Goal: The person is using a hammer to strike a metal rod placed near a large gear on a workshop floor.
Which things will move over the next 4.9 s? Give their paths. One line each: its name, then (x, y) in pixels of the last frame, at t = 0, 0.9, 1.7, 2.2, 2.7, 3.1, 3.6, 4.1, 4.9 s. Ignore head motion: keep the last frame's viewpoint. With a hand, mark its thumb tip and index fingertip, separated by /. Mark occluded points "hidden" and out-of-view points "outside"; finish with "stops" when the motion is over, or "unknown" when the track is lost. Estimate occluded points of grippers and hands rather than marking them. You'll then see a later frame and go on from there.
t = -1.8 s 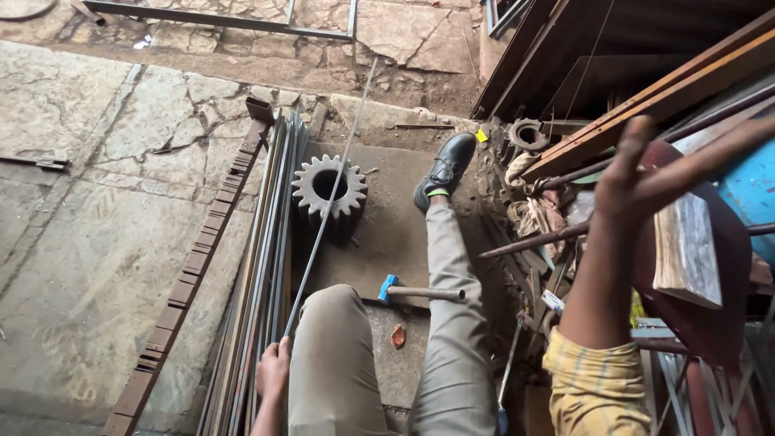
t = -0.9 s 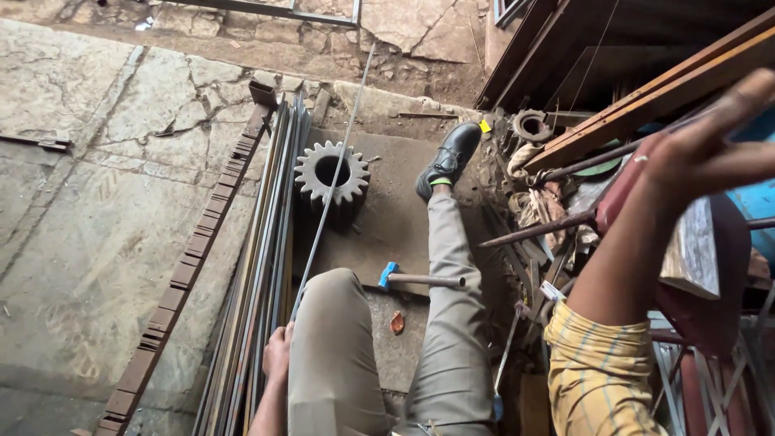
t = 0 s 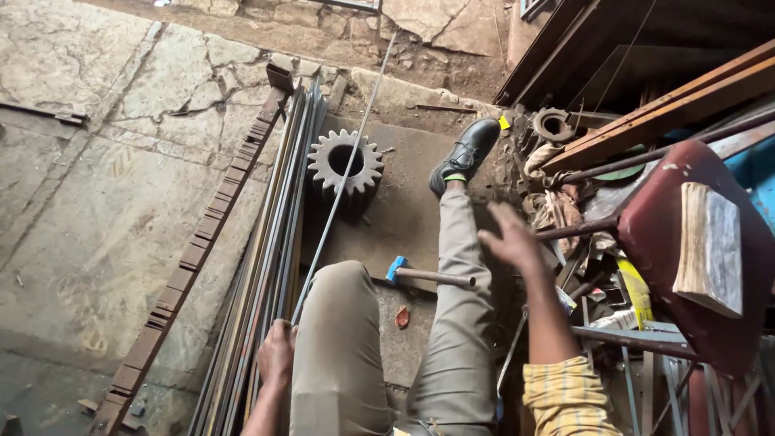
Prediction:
long thin metal rod: (344, 180) (408, 186) (337, 218) (350, 175) (346, 173) (342, 177) (337, 192) (264, 210) (318, 238)
blue-headed hammer: (427, 276) hidden (419, 280) (408, 296) (401, 186) (371, 165) (377, 165) (381, 191) (378, 192)
left hand: (295, 325)/(285, 322) (410, 230)/(429, 235) (307, 304)/(315, 321) (335, 206)/(332, 222) (333, 210)/(333, 222) (325, 224)/(323, 233) (318, 242)/(317, 253) (297, 162)/(293, 171) (284, 303)/(282, 304)
right hand: (481, 229)/(497, 197) (436, 280)/(437, 267) (433, 292)/(431, 279) (415, 307)/(416, 296) (398, 227)/(407, 209) (382, 190)/(383, 196) (386, 189)/(391, 196) (393, 212)/(400, 219) (389, 210)/(396, 221)

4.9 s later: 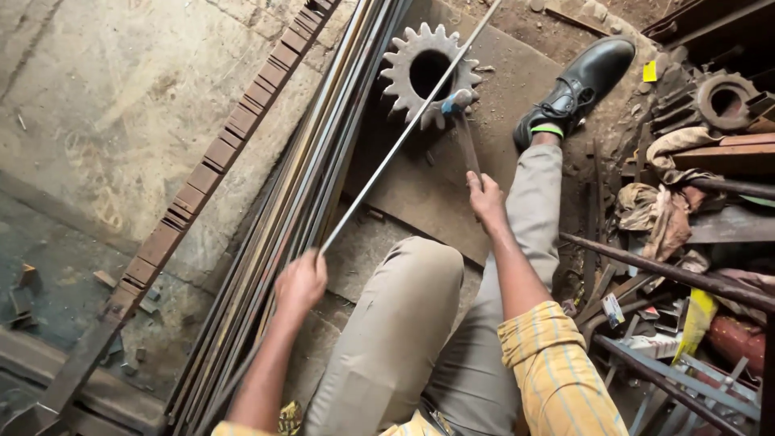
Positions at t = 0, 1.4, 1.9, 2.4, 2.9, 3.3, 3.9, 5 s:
long thin metal rod: (373, 182) (395, 163) (377, 179) (369, 190) (367, 194) (366, 191) stops
blue-headed hammer: (467, 145) (508, 125) (511, 83) (552, 67) (573, 64) (522, 77) (513, 83) (494, 110)
left hand: (317, 252)/(314, 249) (391, 166)/(387, 176) (376, 177)/(372, 189) (368, 191)/(363, 205) (365, 197)/(360, 208) (368, 190)/(362, 200) (363, 194)/(351, 198) (360, 188)/(348, 200)
right hand: (471, 170)/(472, 184) (506, 161)/(492, 179) (519, 126)/(513, 127) (536, 116)/(524, 112) (542, 116)/(528, 114) (517, 118)/(505, 142) (511, 126)/(510, 144) (515, 138)/(516, 137)

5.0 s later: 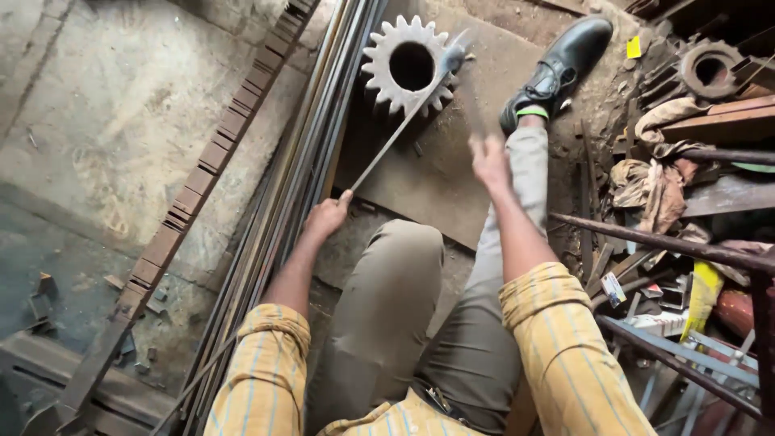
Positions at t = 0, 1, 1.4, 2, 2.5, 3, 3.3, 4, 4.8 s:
long thin metal rod: (351, 191) (344, 192) (330, 201) (424, 68) (390, 87) (411, 75) (418, 71) (493, 55) (494, 56)
blue-headed hammer: (469, 99) (486, 65) (460, 106) (451, 182) (442, 185) (440, 186) (452, 199) (469, 211) (464, 211)
left hand: (349, 190)/(339, 203) (348, 196)/(340, 202) (329, 204)/(323, 210) (382, 144)/(367, 154) (358, 159)/(347, 140) (339, 203)/(337, 191) (336, 230)/(333, 230) (492, 113)/(508, 128) (478, 90)/(501, 126)
right hand: (491, 124)/(494, 123) (478, 119)/(474, 140) (480, 136)/(486, 141) (459, 212)/(468, 215) (451, 217)/(463, 216) (449, 220)/(462, 214) (461, 228)/(468, 205) (480, 229)/(483, 219) (479, 232)/(484, 225)

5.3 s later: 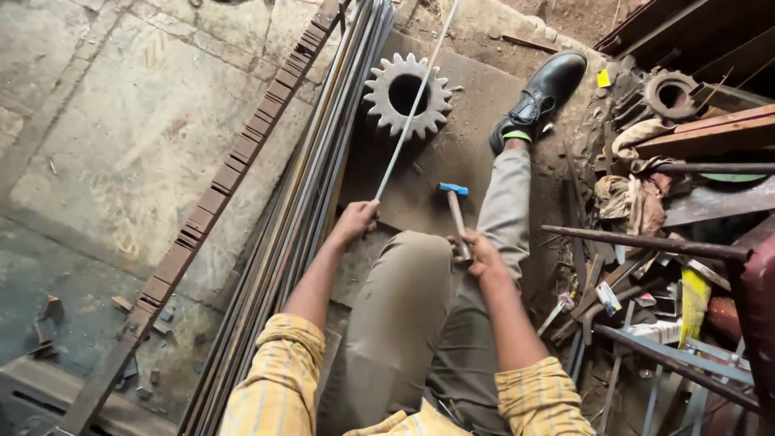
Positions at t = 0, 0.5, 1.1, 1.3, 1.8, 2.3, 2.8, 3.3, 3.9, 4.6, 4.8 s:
long thin metal rod: (417, 103) (406, 127) (406, 133) (406, 134) (424, 116) (529, 58) (519, 68) (417, 121) (429, 107) stops
blue-headed hammer: (458, 218) (498, 127) (500, 70) (477, 73) (450, 150) (446, 146) (444, 146) (453, 156) (562, 90) (461, 114) (463, 144)
left hand: (379, 203)/(379, 219) (369, 229)/(363, 236) (363, 236)/(354, 246) (359, 239)/(350, 248) (401, 184)/(397, 201) (526, 75)/(549, 94) (505, 85)/(530, 100) (377, 195)/(371, 205) (406, 146)/(404, 161) (396, 168)/(393, 182) (394, 172)/(392, 186)
right hand: (463, 233)/(462, 230) (482, 178)/(471, 184) (486, 117)/(478, 126) (478, 124)/(473, 125) (457, 179)/(461, 194) (456, 210)/(460, 206) (454, 203)/(458, 204) (460, 187)/(455, 203) (512, 139)/(499, 132) (477, 149)/(475, 156) (470, 173)/(474, 189)

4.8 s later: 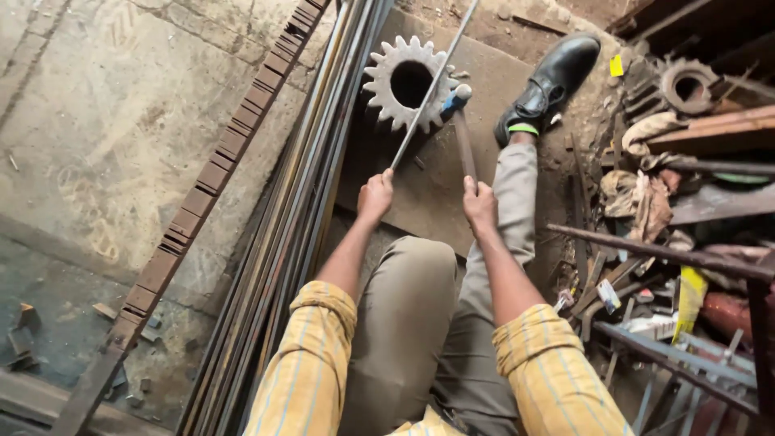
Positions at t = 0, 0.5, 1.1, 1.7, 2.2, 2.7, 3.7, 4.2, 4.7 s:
long thin metal rod: (429, 94) (488, 79) (564, 62) (427, 96) (422, 109) (409, 130) (580, 145) (541, 142) (400, 185)
blue-headed hammer: (464, 139) (456, 113) (458, 113) (467, 143) (491, 100) (479, 89) (463, 141) (462, 129) (464, 147)
left hand: (386, 169)/(384, 183) (483, 113)/(491, 133) (546, 46)/(581, 69) (410, 157)/(409, 176) (383, 186)/(380, 200) (366, 230)/(364, 243) (555, 118)/(583, 143) (517, 143)/(543, 169) (360, 281)/(361, 294)
right hand: (470, 173)/(474, 189) (471, 181)/(475, 192) (474, 191)/(474, 196) (472, 178)/(467, 203) (486, 159)/(476, 167) (487, 142)/(475, 158) (481, 189)/(486, 183) (477, 183)/(478, 195) (471, 182)/(471, 204)

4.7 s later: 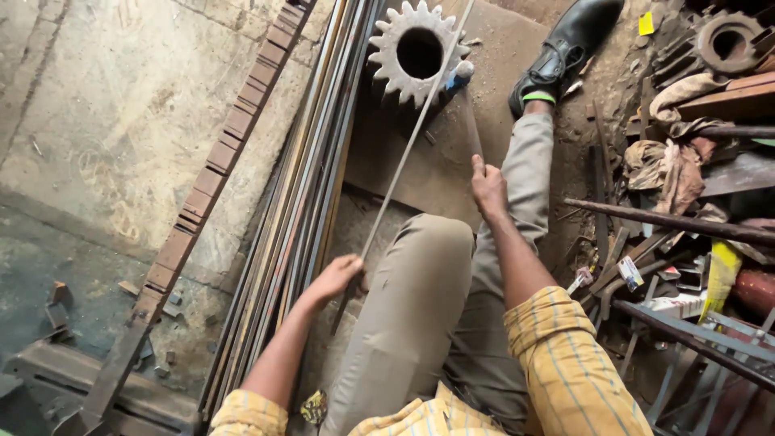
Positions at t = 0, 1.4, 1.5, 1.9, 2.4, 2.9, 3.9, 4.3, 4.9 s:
long thin metal rod: (404, 157) (365, 156) (353, 145) (388, 136) (370, 128) (350, 145) (365, 174) (351, 187) (336, 161)
blue-headed hammer: (471, 119) (469, 104) (462, 109) (466, 126) (472, 146) (462, 108) (478, 71) (513, 36) (474, 109)
left hand: (363, 252)/(365, 266) (358, 167)/(355, 169) (349, 151)/(346, 157) (440, 67)/(444, 66) (427, 62)/(421, 75) (366, 130)/(367, 127) (341, 218)/(339, 214) (329, 228)/(326, 223) (321, 182)/(313, 195)
right hand: (477, 154)/(478, 178) (473, 139)/(477, 162) (466, 145)/(473, 164) (466, 154)/(472, 166) (467, 149)/(468, 168) (464, 145)/(469, 172) (483, 113)/(488, 133) (509, 78)/(500, 99) (479, 146)/(484, 165)

